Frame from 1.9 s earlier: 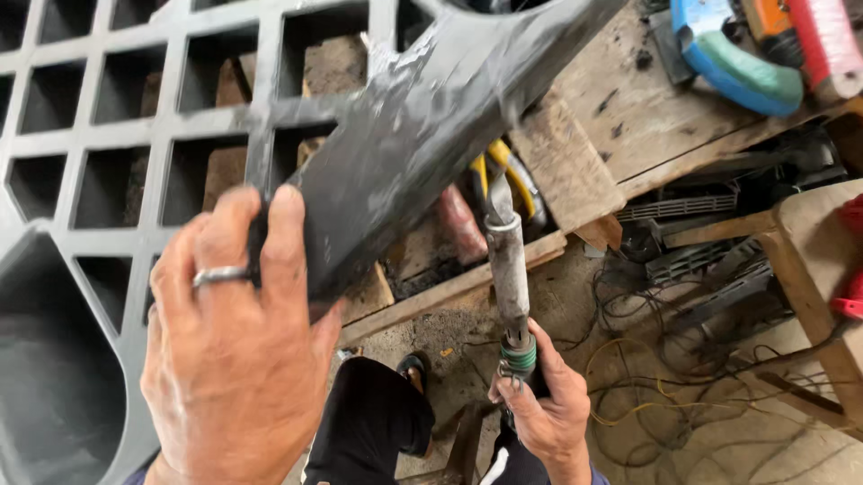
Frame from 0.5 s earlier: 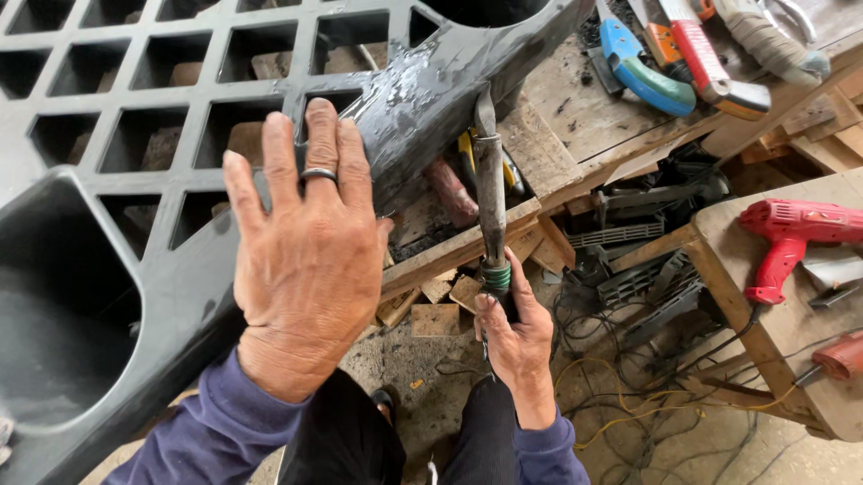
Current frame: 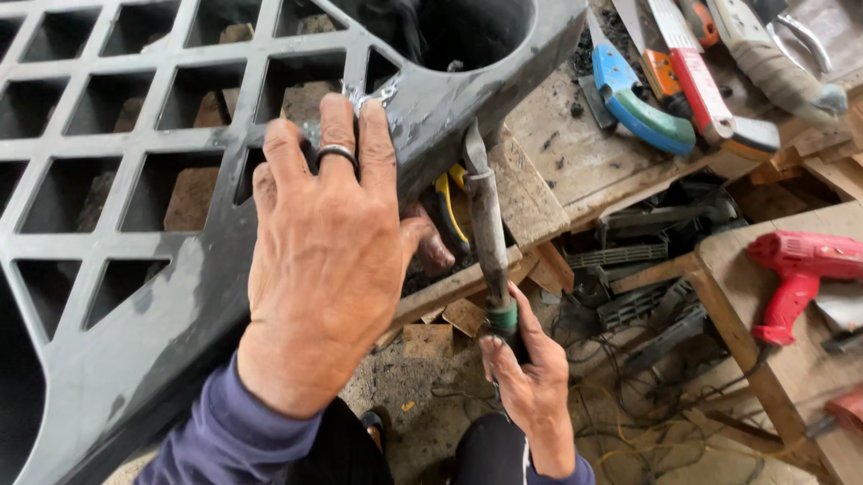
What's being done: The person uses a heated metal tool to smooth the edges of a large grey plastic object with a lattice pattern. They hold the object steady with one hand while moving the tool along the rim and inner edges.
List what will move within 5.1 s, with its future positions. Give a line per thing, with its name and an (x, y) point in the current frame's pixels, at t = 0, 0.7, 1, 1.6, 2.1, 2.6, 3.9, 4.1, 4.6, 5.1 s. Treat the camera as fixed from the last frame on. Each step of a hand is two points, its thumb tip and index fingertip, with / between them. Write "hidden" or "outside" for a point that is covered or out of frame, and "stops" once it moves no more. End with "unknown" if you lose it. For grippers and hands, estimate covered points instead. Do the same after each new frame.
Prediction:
soldering iron with green collar: (491, 249) (495, 256) (485, 260) (486, 277) (481, 274) (491, 260) (574, 354) (606, 389) (550, 444) (461, 423)
grey plastic lattice pallet: (175, 189) (199, 139) (204, 102) (224, 101) (244, 101) (252, 98) (174, 246) (211, 269) (192, 308) (131, 377)
left hand: (422, 230)/(365, 108) (412, 193)/(374, 88) (409, 181)/(373, 73) (422, 176)/(385, 76) (421, 179)/(384, 75) (422, 180)/(390, 75) (395, 256)/(422, 188) (385, 341)/(427, 241) (311, 417)/(341, 334) outside/(328, 456)
right hand: (489, 342)/(512, 286) (510, 335)/(530, 281) (502, 327)/(523, 276) (505, 346)/(523, 300) (502, 336)/(519, 289) (502, 334)/(524, 288) (555, 449)/(569, 388) (565, 481)/(582, 421) outside/(552, 471) outside/(487, 461)

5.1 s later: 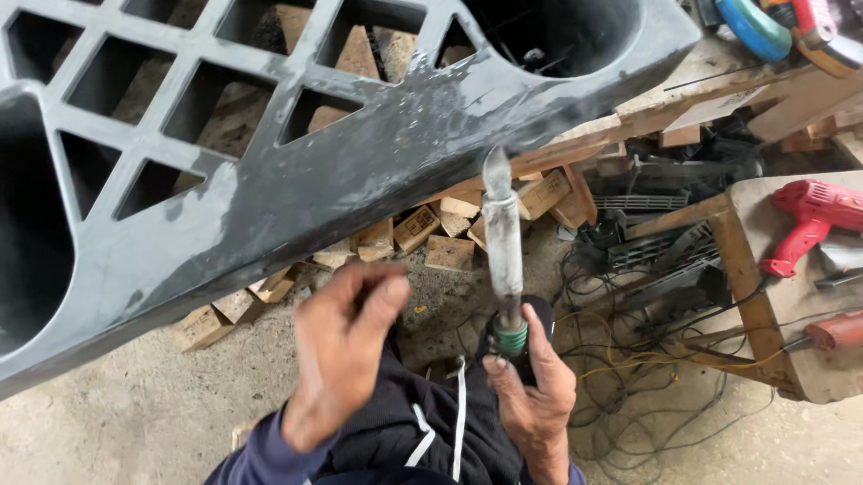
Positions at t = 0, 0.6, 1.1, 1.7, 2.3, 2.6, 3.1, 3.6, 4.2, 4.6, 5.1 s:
soldering iron with green collar: (506, 272) (519, 273) (532, 280) (493, 285) (443, 287) (433, 290) (441, 303) (486, 266) (498, 279) (491, 260) (534, 234)
grey plastic lattice pallet: (229, 115) (213, 138) (219, 137) (208, 139) (202, 134) (200, 138) (200, 136) (214, 110) (214, 110) (213, 88) (278, 78)
left hand: (398, 272)/(396, 257) (336, 264)/(366, 244) (339, 270)/(356, 209) (336, 271)/(359, 218) (279, 268)/(308, 256) (276, 267)/(325, 261) (276, 273)/(326, 252) (384, 313)/(376, 291) (427, 252)/(430, 236) (414, 205)/(418, 193) (469, 214)/(458, 191)
right hand: (493, 354)/(528, 305) (498, 370)/(541, 320) (509, 379)/(552, 327) (487, 378)/(526, 327) (435, 355)/(466, 311) (434, 360)/(462, 316) (450, 388)/(483, 334) (465, 352)/(504, 308) (480, 353)/(512, 311) (482, 334)/(517, 292) (511, 318)/(538, 275)

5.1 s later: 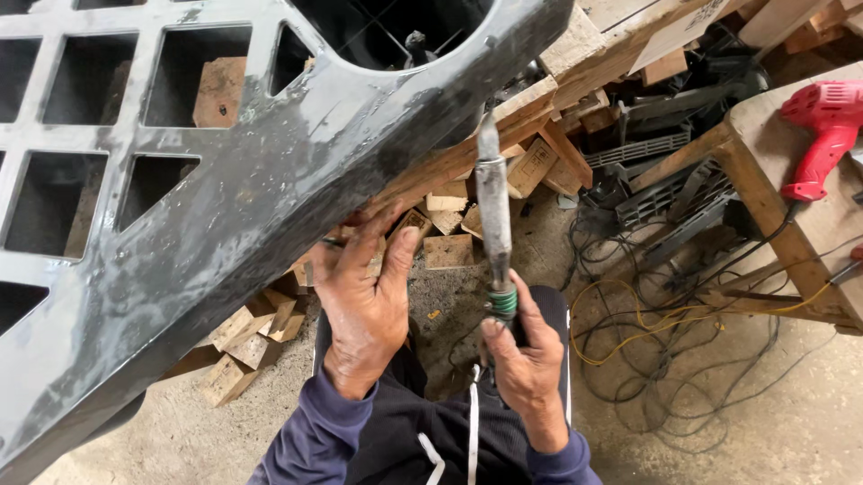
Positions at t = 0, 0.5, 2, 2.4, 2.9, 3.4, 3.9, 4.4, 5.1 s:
soldering iron with green collar: (496, 234) (472, 247) (483, 252) (476, 256) (470, 261) (469, 270) (481, 263) (487, 292) (584, 287)
grey plastic lattice pallet: (162, 148) (211, 135) (211, 135) (173, 167) (179, 163) (167, 175) (153, 189) (163, 163) (161, 219)
left hand: (410, 238)/(396, 214) (403, 319)/(372, 291) (479, 274)/(454, 220) (385, 198)/(380, 199) (384, 221)/(386, 195) (379, 222)/(384, 196) (367, 239)/(374, 215) (417, 187)/(457, 158) (459, 187)/(468, 149)
right hand: (487, 327)/(509, 276) (470, 337)/(482, 286) (482, 347)/(495, 295) (473, 349)/(485, 298) (460, 349)/(477, 298) (458, 354)/(481, 302) (475, 353)/(492, 300) (482, 376)/(494, 326) (553, 378)/(564, 328)

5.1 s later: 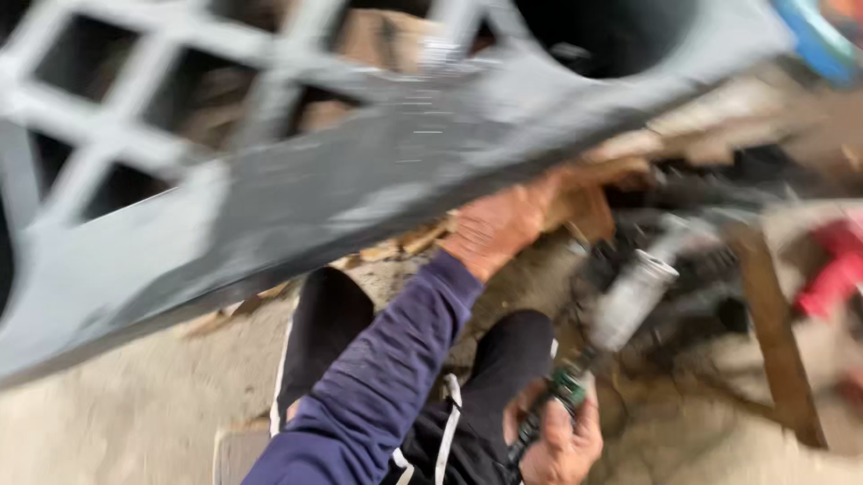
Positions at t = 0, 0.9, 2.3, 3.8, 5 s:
soldering iron with green collar: (614, 323) (444, 323) (326, 338) (257, 357) (250, 372)
grey plastic lattice pallet: (229, 115) (256, 121) (283, 137) stops
left hand: (527, 184)/(551, 150) (103, 329)/(114, 299) (316, 425)/(337, 373) (252, 427)/(280, 387) (234, 449)/(278, 401)
right hand: (553, 398)/(576, 355) (433, 414)/(437, 358) (354, 417)/(371, 358) (291, 422)/(300, 363) (288, 432)/(292, 376)

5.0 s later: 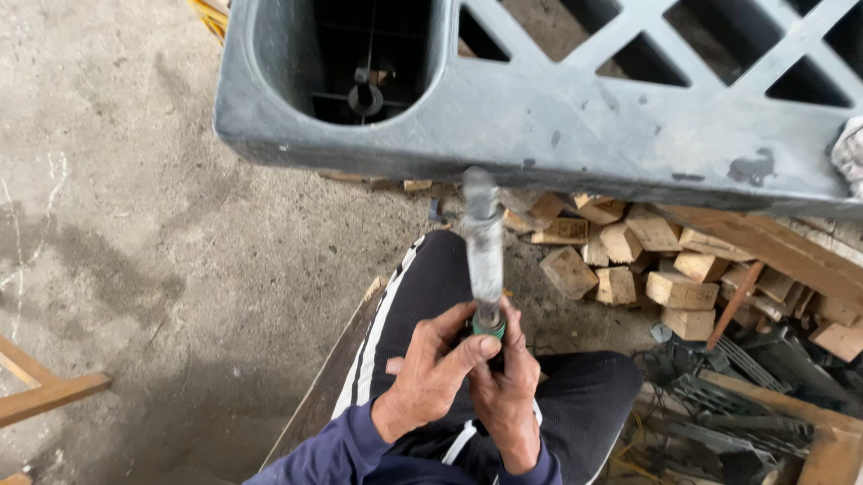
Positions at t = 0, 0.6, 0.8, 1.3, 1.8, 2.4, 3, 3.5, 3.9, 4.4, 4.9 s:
soldering iron with green collar: (485, 276) (471, 280) (490, 277) (507, 281) (486, 285) (512, 283) (516, 284) (514, 284) (523, 285) (513, 283) (482, 281)
left hand: (493, 341)/(506, 317) (485, 340)/(500, 316) (491, 343)/(506, 318) (504, 342)/(517, 319) (499, 342)/(514, 321) (515, 345)/(523, 323) (519, 352)/(524, 333) (516, 346)/(525, 326) (525, 346)/(531, 326) (522, 346)/(524, 328) (495, 342)/(506, 327)
right hand: (469, 342)/(506, 301) (466, 342)/(501, 300) (472, 343)/(507, 302) (480, 341)/(517, 303) (478, 346)/(512, 306) (485, 346)/(520, 308) (487, 361)/(516, 315) (484, 349)/(520, 310) (489, 351)/(525, 315) (486, 353)/(518, 311) (471, 346)/(504, 301)

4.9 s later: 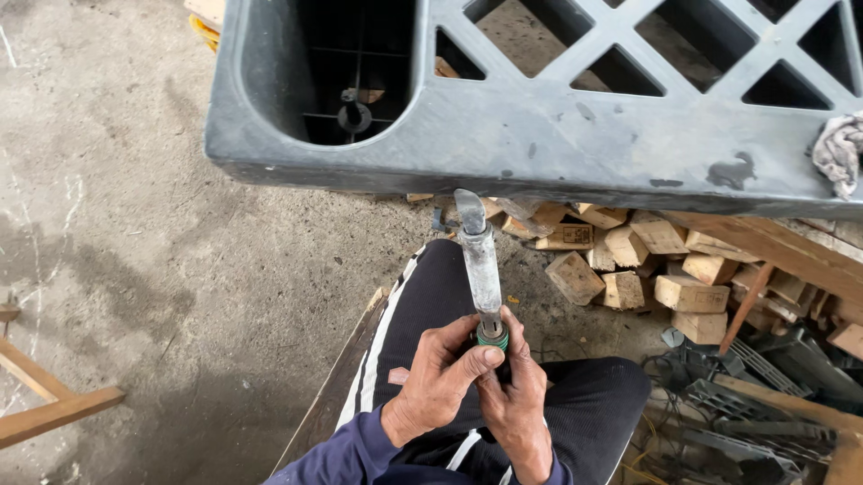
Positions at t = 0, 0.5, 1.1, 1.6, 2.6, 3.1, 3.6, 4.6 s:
soldering iron with green collar: (484, 288) (481, 288) (476, 287) (499, 284) (509, 287) (533, 289) (541, 290) (529, 285)
left hand: (497, 350)/(508, 335) (490, 347)/(506, 325) (493, 347)/(509, 324) (501, 346)/(512, 325) (512, 345)/(517, 321) (533, 348)/(536, 327) (545, 350)/(546, 329) (537, 349)/(536, 333)
right hand: (474, 354)/(506, 308) (475, 349)/(505, 305) (473, 352)/(504, 309) (483, 348)/(513, 307) (483, 348)/(516, 307) (498, 350)/(530, 313) (505, 353)/(539, 317) (498, 354)/(532, 313)

